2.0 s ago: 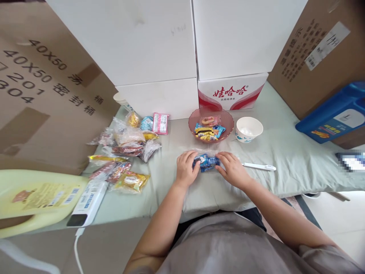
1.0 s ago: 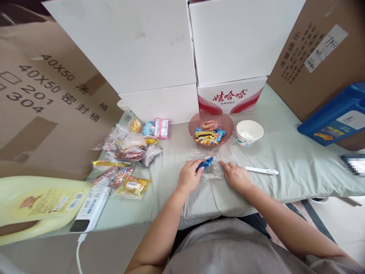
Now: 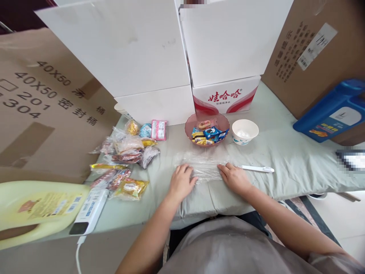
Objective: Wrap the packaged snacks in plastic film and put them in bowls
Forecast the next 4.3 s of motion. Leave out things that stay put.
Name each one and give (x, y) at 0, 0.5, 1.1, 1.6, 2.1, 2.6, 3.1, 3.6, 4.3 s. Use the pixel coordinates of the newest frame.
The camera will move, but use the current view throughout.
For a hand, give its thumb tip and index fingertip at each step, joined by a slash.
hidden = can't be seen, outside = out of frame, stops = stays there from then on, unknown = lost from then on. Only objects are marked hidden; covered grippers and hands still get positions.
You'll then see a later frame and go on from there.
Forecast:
clear plastic film sheet: (204, 168) (205, 175) (204, 178) (204, 181) (207, 180) (204, 182) (194, 184) (198, 186) (201, 183)
left hand: (196, 178)/(196, 171) (179, 194)/(179, 197) (176, 186)/(174, 186) (179, 186)/(176, 178) (181, 193)/(179, 178) (173, 188)/(171, 185) (170, 182)/(165, 178) (175, 187)/(173, 180) (177, 190)/(170, 172)
right hand: (222, 172)/(219, 167) (239, 186)/(237, 187) (234, 179)/(233, 175) (230, 175)/(229, 170) (236, 172)/(237, 169) (235, 172)/(233, 171) (221, 175)/(218, 169) (220, 180)/(216, 173) (226, 174)/(224, 171)

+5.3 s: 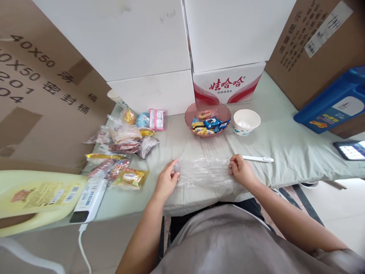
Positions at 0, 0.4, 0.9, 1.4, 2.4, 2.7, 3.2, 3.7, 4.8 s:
clear plastic film sheet: (205, 173) (206, 174) (211, 175) (207, 179) (209, 169) (209, 170) (224, 184) (216, 168) (217, 166)
left hand: (178, 173)/(179, 161) (181, 171)/(181, 162) (214, 187)/(215, 168) (183, 191)/(183, 179) (199, 176)/(196, 163) (198, 184)/(191, 167) (218, 188)/(221, 180) (206, 185)/(215, 180) (212, 162)/(214, 163)
right hand: (231, 162)/(230, 162) (230, 160)/(229, 158) (232, 164)/(230, 156) (234, 198)/(228, 180) (221, 172)/(219, 159) (228, 189)/(226, 165) (243, 203)/(235, 205) (218, 161)/(215, 157) (216, 160)/(213, 152)

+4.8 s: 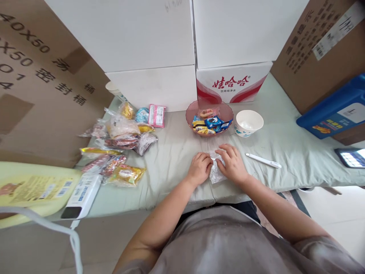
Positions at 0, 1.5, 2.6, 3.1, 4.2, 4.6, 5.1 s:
pink wafer packet: (157, 116) (157, 116) (157, 116) (158, 115) (207, 166) stops
clear plastic film sheet: hidden hidden hidden (158, 116) (208, 165) (208, 164) (213, 164)
white pen-shaped cutter: (263, 161) (263, 161) (263, 161) (263, 161) (263, 161) (243, 157) (250, 160)
left hand: (211, 163)/(213, 164) (212, 165)/(212, 163) (208, 165)/(212, 162) (160, 114)/(150, 104) (210, 179)/(213, 171) (205, 174)/(202, 165) (200, 170)/(199, 164)
right hand: (216, 161)/(213, 153) (215, 156)/(217, 158) (236, 131)/(237, 129) (234, 130)/(236, 127) (251, 134)/(249, 129) (236, 159)/(234, 156) (244, 161)/(240, 159)

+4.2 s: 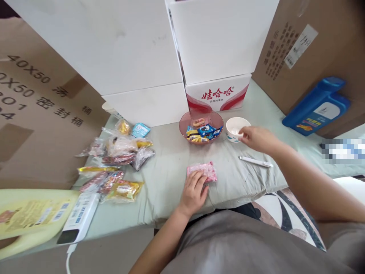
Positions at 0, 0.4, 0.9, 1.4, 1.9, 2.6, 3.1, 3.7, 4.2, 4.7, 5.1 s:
pink wafer packet: (202, 173) (203, 173) (203, 173) (202, 173) (201, 174) (200, 177) (203, 188) (192, 125) (197, 128) stops
clear plastic film sheet: (204, 171) (204, 171) (208, 170) (192, 173) (195, 173) (195, 177) (195, 185) (193, 184) (195, 187) (199, 184) (201, 184)
white pen-shaped cutter: (255, 161) (234, 161) (243, 163) (256, 163) stops
left hand: (207, 186)/(209, 177) (201, 181)/(197, 172) (197, 177)/(195, 172) (169, 186)/(169, 186) (187, 187)/(190, 188) (184, 177)/(185, 173) (205, 195)/(201, 176) (188, 124)/(181, 121) (193, 165)/(191, 157) (179, 193)/(180, 182) (170, 215)/(172, 218)
right hand: (241, 138)/(239, 134) (230, 163)/(228, 161) (238, 164)/(234, 162) (223, 172)/(218, 171) (216, 174)/(213, 164) (205, 182)/(200, 165) (211, 164)/(205, 158) (207, 168)/(204, 166) (207, 175)/(204, 165) (227, 200)/(221, 179) (233, 200)/(238, 197)

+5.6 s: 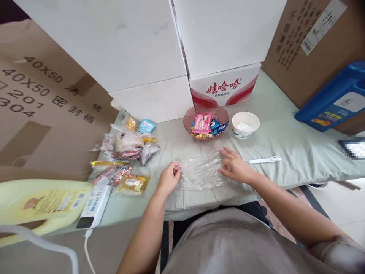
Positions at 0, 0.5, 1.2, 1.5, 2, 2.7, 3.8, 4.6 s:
clear plastic film sheet: (201, 172) (205, 171) (197, 174) (197, 176) (200, 175) (207, 169) (208, 165) (216, 175)
left hand: (179, 171)/(180, 166) (180, 176)/(180, 175) (173, 174)/(171, 168) (209, 183)/(211, 170) (209, 183)/(210, 168) (177, 187)/(183, 186) (204, 183)/(199, 165) (212, 198)/(222, 187)
right hand: (219, 172)/(226, 174) (229, 178)/(231, 172) (221, 159)/(217, 155) (222, 157)/(219, 152) (214, 177)/(209, 170) (238, 177)/(235, 177) (219, 184)/(218, 161) (232, 197)/(224, 196)

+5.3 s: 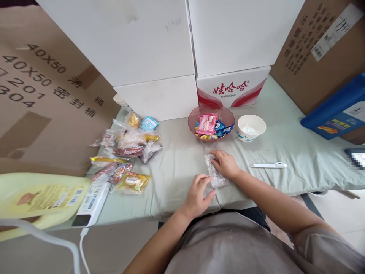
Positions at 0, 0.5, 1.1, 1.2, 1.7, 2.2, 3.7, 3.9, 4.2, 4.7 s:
film-wrapped pale yellow snack: (132, 138) (132, 138) (132, 138) (132, 138) (132, 138) (132, 138) (127, 137) (130, 139) (177, 137) (215, 169)
left hand: (212, 189)/(215, 177) (214, 171)/(214, 168) (216, 174)/(218, 168) (217, 176)/(219, 170) (207, 171)/(214, 157) (214, 170)/(213, 163) (137, 137)/(115, 127) (127, 136)/(130, 132) (169, 134)/(171, 134) (216, 170)/(216, 168)
right hand: (214, 160)/(210, 153) (222, 151)/(220, 148) (223, 190)/(218, 189) (223, 190)/(218, 191) (214, 160)/(215, 160) (224, 153)/(221, 152) unknown

